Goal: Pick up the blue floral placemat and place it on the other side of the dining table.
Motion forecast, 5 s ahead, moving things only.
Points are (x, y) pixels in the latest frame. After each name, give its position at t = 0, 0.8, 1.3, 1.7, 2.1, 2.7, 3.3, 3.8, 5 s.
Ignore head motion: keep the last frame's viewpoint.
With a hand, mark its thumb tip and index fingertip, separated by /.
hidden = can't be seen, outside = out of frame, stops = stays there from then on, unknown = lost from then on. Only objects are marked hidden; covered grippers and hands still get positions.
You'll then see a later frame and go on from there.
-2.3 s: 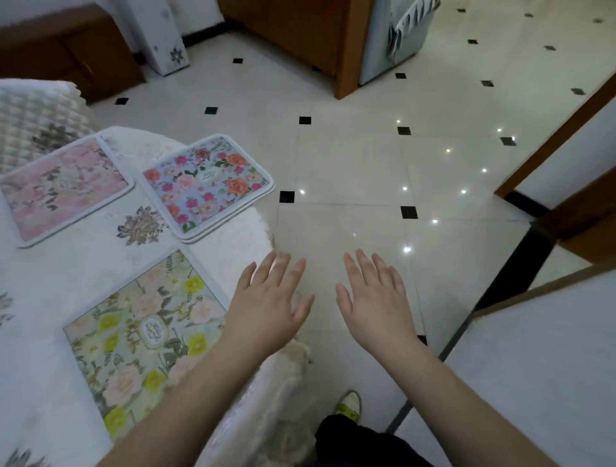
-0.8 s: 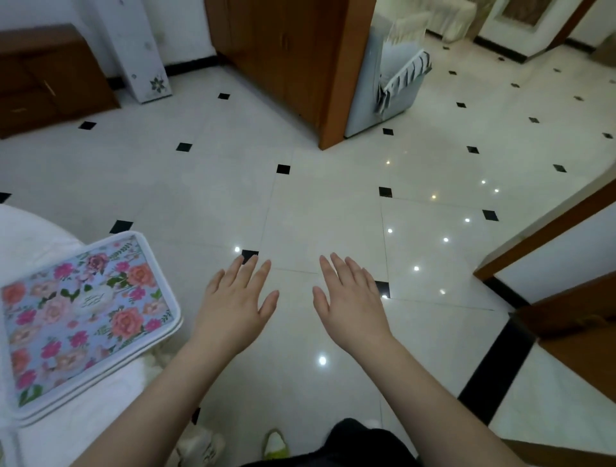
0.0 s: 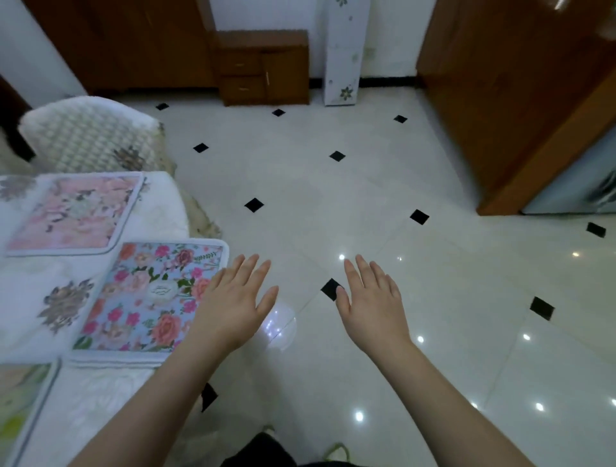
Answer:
blue floral placemat: (154, 297) (154, 297) (154, 297) (154, 297) (154, 297) (163, 291) (158, 285) (148, 260) (276, 113)
left hand: (273, 286)/(267, 253) (159, 245)/(162, 238) (150, 269)/(142, 272) (151, 289)/(139, 298) (164, 318)/(156, 327) (151, 331)/(124, 350) (126, 331)/(108, 339) (97, 299)/(72, 306) (241, 107)/(222, 109)
right hand: (343, 288)/(349, 267) (191, 236)/(202, 227) (157, 248)/(149, 237) (163, 259)/(150, 254) (173, 265)/(164, 265) (170, 267)/(156, 251) (164, 239)/(150, 232) (171, 215)/(157, 202) (309, 96)/(301, 83)

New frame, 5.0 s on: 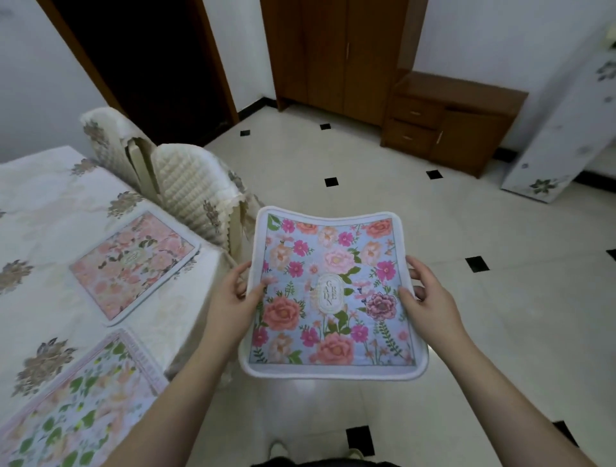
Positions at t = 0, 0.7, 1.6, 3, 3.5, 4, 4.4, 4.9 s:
blue floral placemat: (330, 293) (298, 203) (297, 127) (226, 77) (203, 73) (154, 72) (134, 77) (114, 74)
left hand: (272, 279)/(257, 261) (253, 193)/(241, 178) (261, 125)/(251, 116) (197, 77)/(187, 73) (177, 75)/(164, 74) (127, 78)/(114, 77) (109, 85)/(94, 85) (92, 79)/(78, 82)
right hand: (401, 287)/(404, 257) (352, 194)/(352, 172) (334, 120)/(331, 104) (250, 70)/(245, 62) (223, 66)/(216, 59) (172, 61)/(164, 55) (150, 65)/(141, 59) (129, 65)/(120, 60)

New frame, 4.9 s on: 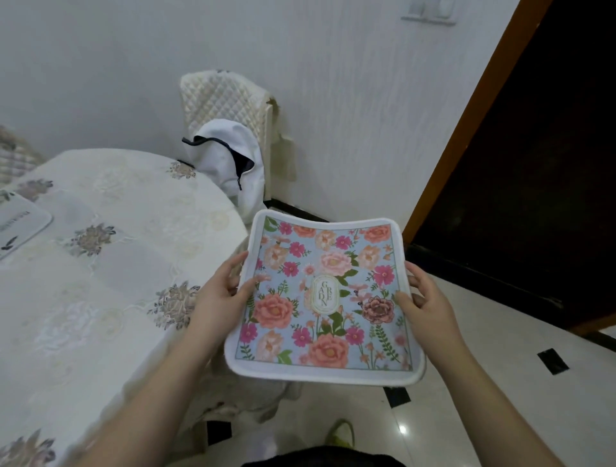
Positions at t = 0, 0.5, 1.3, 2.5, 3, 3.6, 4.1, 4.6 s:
blue floral placemat: (324, 295) (314, 244) (279, 183) (189, 190) (149, 219) (132, 249) (116, 289) (93, 322)
left hand: (263, 276)/(251, 252) (256, 234)/(245, 217) (229, 184)/(216, 174) (140, 209)/(115, 210) (97, 250)/(70, 255) (81, 290)/(51, 298) (45, 342)/(31, 360) (10, 385)/(5, 393)
right hand: (397, 289)/(400, 261) (373, 233)/(374, 209) (325, 167)/(323, 149) (217, 160)/(207, 149) (173, 181)/(161, 170) (150, 212)/(133, 207) (147, 246)/(135, 248) (130, 274)/(127, 276)

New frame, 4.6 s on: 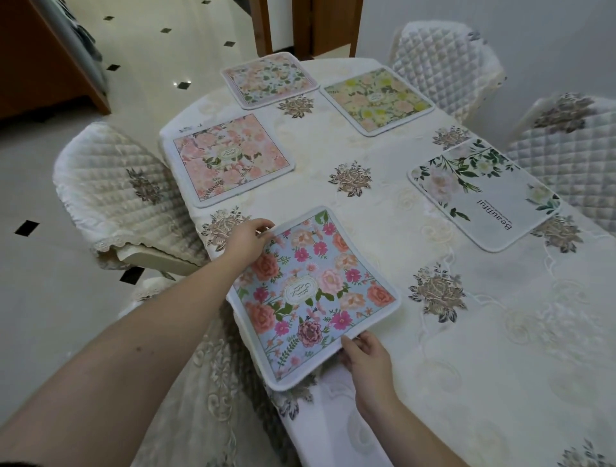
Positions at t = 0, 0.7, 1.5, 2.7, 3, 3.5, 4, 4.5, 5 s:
left hand: (273, 230)/(273, 226) (266, 233)/(267, 230) (262, 266)/(260, 252) (288, 331)/(263, 306) (284, 334)/(256, 308) (280, 309)/(264, 290) (272, 275)/(257, 256) (263, 276)/(234, 259) (256, 280)/(233, 263)
right hand: (342, 338)/(342, 335) (347, 340)/(341, 345) (371, 326)/(363, 326) (330, 303)/(328, 276) (348, 291)/(348, 264) (336, 283)/(335, 260) (278, 272)/(271, 251) (303, 249)/(307, 223) (330, 248)/(336, 225)

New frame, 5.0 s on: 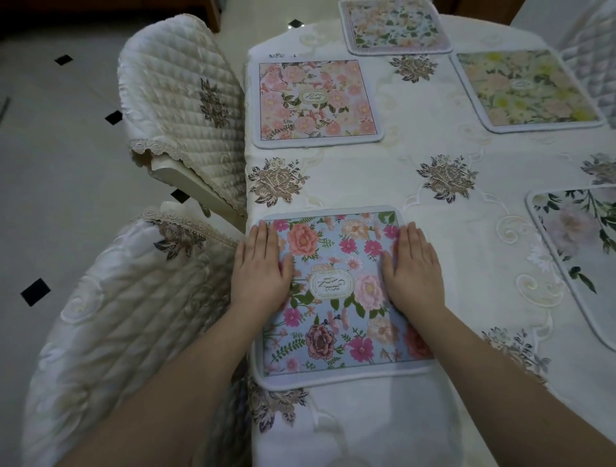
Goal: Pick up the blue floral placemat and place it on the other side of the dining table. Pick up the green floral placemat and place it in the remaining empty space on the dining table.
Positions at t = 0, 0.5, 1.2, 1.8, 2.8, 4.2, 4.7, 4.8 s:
left hand: (286, 252)/(268, 222) (311, 238)/(302, 212) (278, 245)/(265, 217) (298, 342)/(292, 296) outside unknown
right hand: (387, 251)/(406, 226) (322, 234)/(329, 206) (401, 244)/(412, 223) (382, 342)/(390, 306) outside unknown

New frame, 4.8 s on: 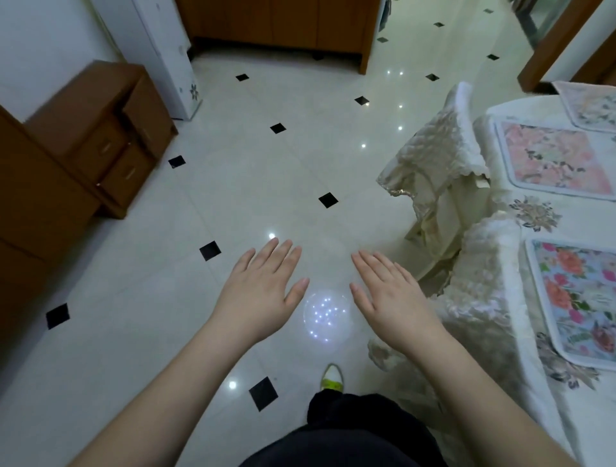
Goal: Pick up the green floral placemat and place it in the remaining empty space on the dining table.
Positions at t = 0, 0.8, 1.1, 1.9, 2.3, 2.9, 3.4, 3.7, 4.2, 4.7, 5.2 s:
left hand: (303, 277)/(298, 240) (309, 151)/(303, 144) (294, 97)/(296, 94) (353, 45)/(348, 48) (360, 30)/(355, 34) outside/(378, 3) outside outside outside outside outside
right hand: (356, 283)/(355, 251) (337, 144)/(336, 137) (316, 102)/(320, 100) (371, 59)/(376, 67) (378, 42)/(382, 49) (391, 11)/(397, 20) (441, 3)/(446, 13) outside outside/(497, 1) outside outside/(606, 7)

